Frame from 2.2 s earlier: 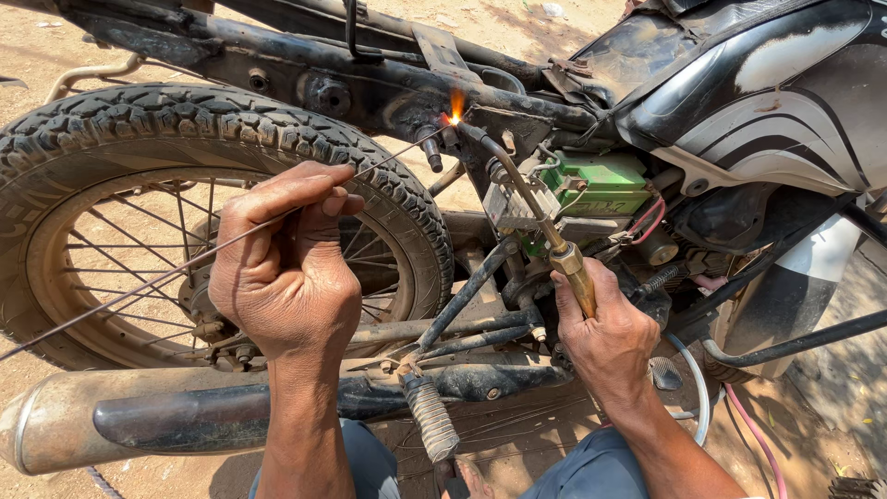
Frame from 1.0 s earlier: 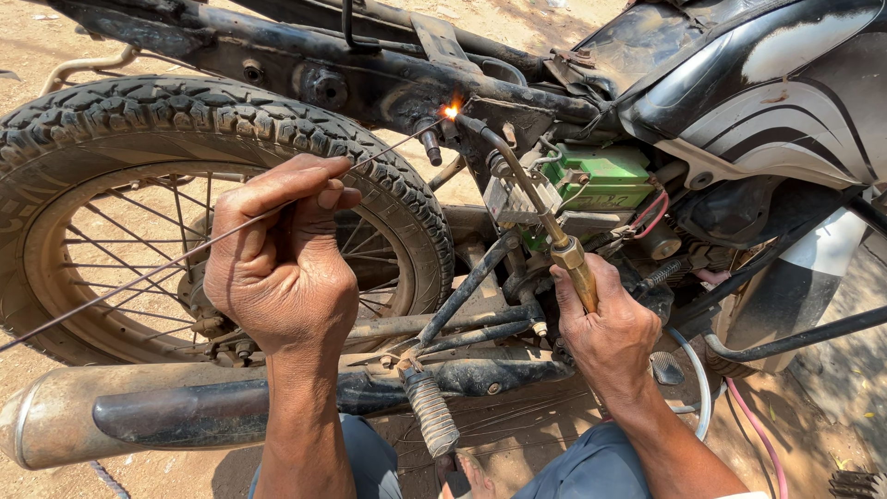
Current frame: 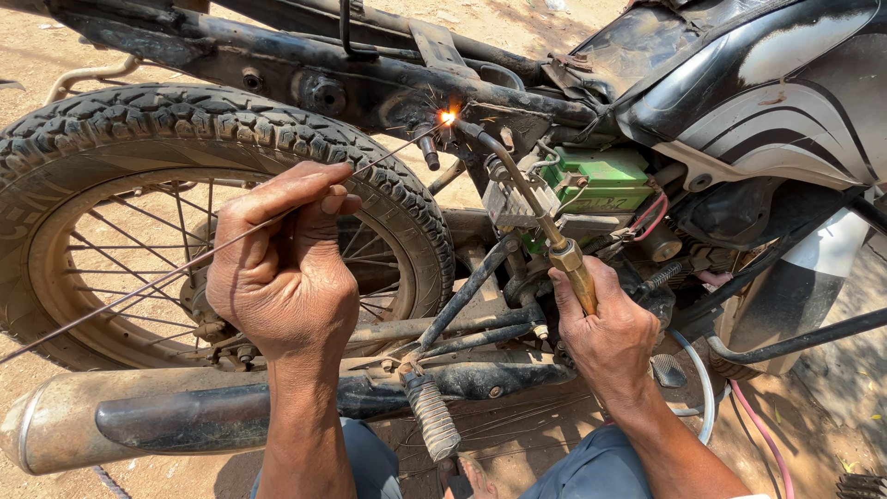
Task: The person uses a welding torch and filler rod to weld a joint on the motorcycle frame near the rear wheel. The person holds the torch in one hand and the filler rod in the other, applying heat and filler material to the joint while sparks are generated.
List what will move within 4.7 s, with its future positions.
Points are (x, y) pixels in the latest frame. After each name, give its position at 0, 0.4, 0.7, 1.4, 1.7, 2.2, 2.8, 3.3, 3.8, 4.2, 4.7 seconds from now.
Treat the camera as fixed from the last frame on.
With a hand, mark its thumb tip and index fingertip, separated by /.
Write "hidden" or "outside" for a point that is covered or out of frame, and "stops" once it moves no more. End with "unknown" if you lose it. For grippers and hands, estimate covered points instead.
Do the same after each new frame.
brass gas welding torch: (564, 254) (564, 255) (564, 254) (563, 252) (563, 252) (566, 252) (565, 252) (562, 251) (561, 253) (593, 206) (567, 263)
thin metal filler rod: (216, 249) (216, 249) (218, 253) (219, 254) (220, 258) (222, 257) (222, 259) (224, 265) (226, 266) (181, 202) (236, 279)
left hand: (333, 193)/(319, 188) (337, 192)/(322, 189) (337, 193)/(323, 187) (338, 193)/(325, 188) (342, 194)/(328, 189) (343, 194)/(330, 189) (345, 196)/(332, 188) (353, 196)/(337, 188) (351, 185)/(337, 179) (304, 121)/(271, 130) (354, 207)/(338, 197)
right hand: (554, 277)/(577, 256) (554, 277)/(576, 256) (553, 277)/(577, 258) (553, 277)/(576, 257) (553, 277)/(576, 257) (553, 277)/(577, 257) (552, 277)/(577, 257) (551, 276)/(575, 255) (547, 277)/(572, 253) (572, 229)/(605, 206) (555, 286)/(581, 264)

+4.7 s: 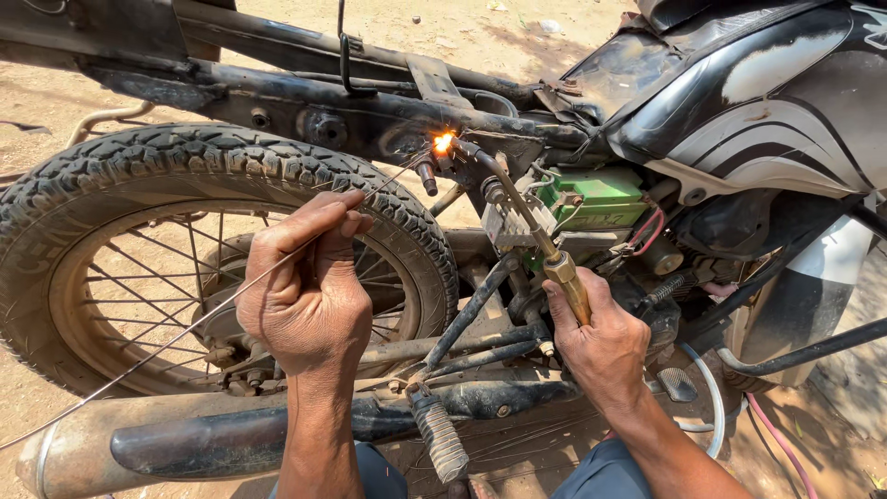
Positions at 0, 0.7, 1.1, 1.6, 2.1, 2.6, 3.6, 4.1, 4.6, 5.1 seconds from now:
thin metal filler rod: (243, 288) (238, 292) (239, 291) (239, 293) (241, 301) (243, 301) (249, 305) (253, 304) (254, 308) (229, 285)
left hand: (350, 218)/(334, 209) (356, 220)/(341, 207) (353, 220)/(338, 205) (352, 218)/(339, 211) (356, 221)/(344, 213) (354, 220)/(342, 212) (357, 220)/(346, 207) (360, 222)/(349, 209) (362, 222)/(347, 211) (341, 216)/(306, 223)

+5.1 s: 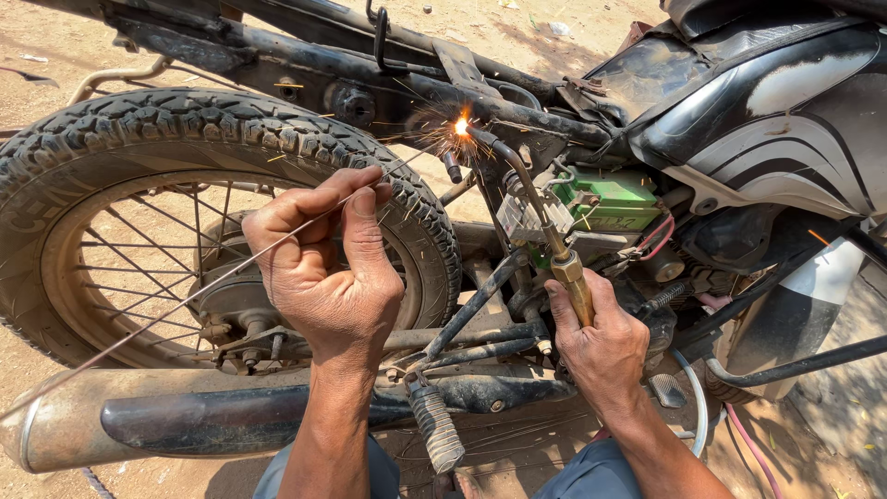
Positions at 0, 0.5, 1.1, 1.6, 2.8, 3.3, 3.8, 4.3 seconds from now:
thin metal filler rod: (252, 259) (262, 266) (269, 281) (267, 284) (271, 282) (272, 282) (258, 272) (264, 280)
left hand: (370, 198)/(334, 202) (372, 202)/(347, 201) (375, 202)/(351, 199) (370, 204)/(346, 200) (379, 205)/(356, 197) (381, 205)/(358, 197) (374, 200)/(340, 195) (377, 205)/(349, 199)

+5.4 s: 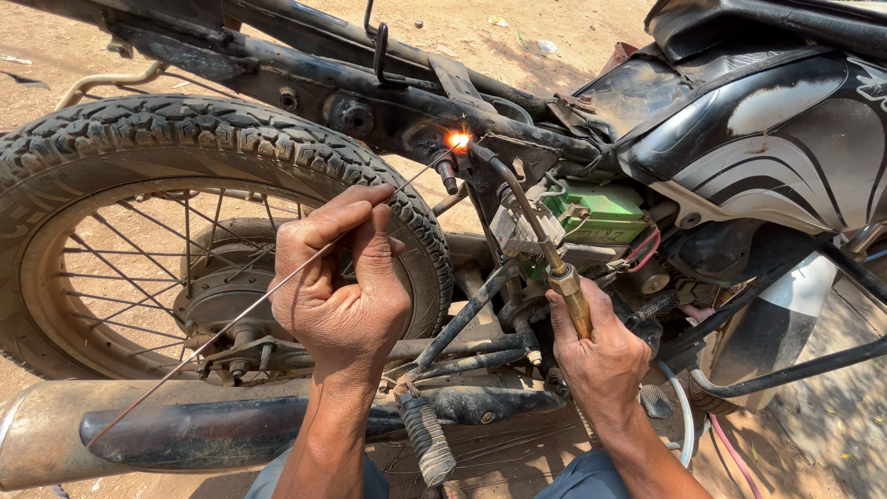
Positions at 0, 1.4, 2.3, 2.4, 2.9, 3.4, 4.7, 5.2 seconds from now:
brass gas welding torch: (563, 279) (561, 277) (559, 275) (559, 275) (558, 276) (601, 289) (578, 299) (564, 296)
thin metal filler rod: (272, 290) (274, 289) (277, 286) (282, 286) (261, 279) (456, 368) (479, 335) (490, 337)
left hand: (385, 217)/(362, 209) (384, 216)/(364, 210) (384, 212)/(361, 207) (387, 213)/(367, 205) (367, 214)/(326, 208) (495, 316)/(474, 323) (494, 274)/(494, 282) (504, 283)/(497, 291)
right hand: (550, 299)/(572, 275) (546, 298)/(571, 275) (545, 298)/(570, 275) (546, 300)/(569, 276) (544, 300)/(567, 276) (570, 300)/(592, 284) (566, 323)/(583, 296) (557, 322)/(575, 294)

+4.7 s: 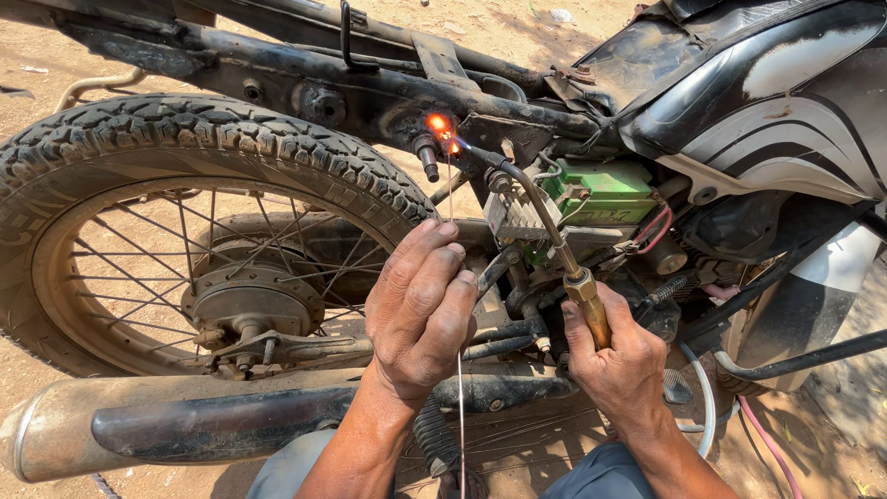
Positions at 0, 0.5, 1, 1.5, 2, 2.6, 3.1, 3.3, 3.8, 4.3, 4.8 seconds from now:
brass gas welding torch: (579, 284) (563, 282) (604, 286) (561, 295) (557, 288) (554, 283) (555, 280) stops
thin metal filler rod: (457, 326) (473, 328) (457, 336) (316, 311) (312, 318) (322, 314) (319, 312) (320, 311) (322, 313) (323, 313) (331, 311)
left hand: (474, 262)/(470, 270) (488, 270)/(477, 280) (469, 270)/(463, 274) (371, 252)/(339, 261) (377, 257)/(346, 267) (377, 257)/(349, 268) (376, 255)/(348, 264) (376, 256)/(348, 264) (380, 254)/(352, 263) stops
right hand: (567, 309)/(584, 281) (557, 309)/(574, 279) (575, 308)/(596, 288) (550, 315)/(569, 287) (549, 312)/(564, 283) (544, 309)/(558, 280) (543, 305)/(558, 285) (543, 305)/(558, 282) (541, 304)/(559, 280) (538, 306)/(555, 286) (538, 306)/(551, 286)

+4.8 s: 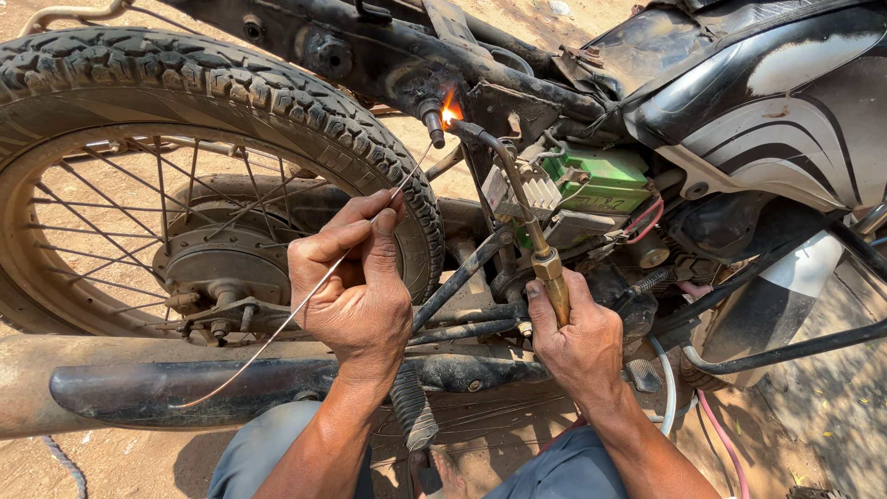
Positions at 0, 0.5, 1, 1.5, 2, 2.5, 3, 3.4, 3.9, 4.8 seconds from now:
thin metal filler rod: (326, 276) (338, 278) (340, 275) (340, 274) (343, 271) (341, 270) (337, 272) (338, 273) (341, 271) (345, 262)
left hand: (388, 221)/(359, 226) (396, 223)/(371, 230) (396, 223)/(371, 230) (396, 222)/(370, 229) (396, 221)/(372, 227) (398, 221)/(373, 226) (396, 220)/(377, 222) (396, 221)/(377, 223) (396, 220)/(380, 223) (387, 226)/(358, 229)

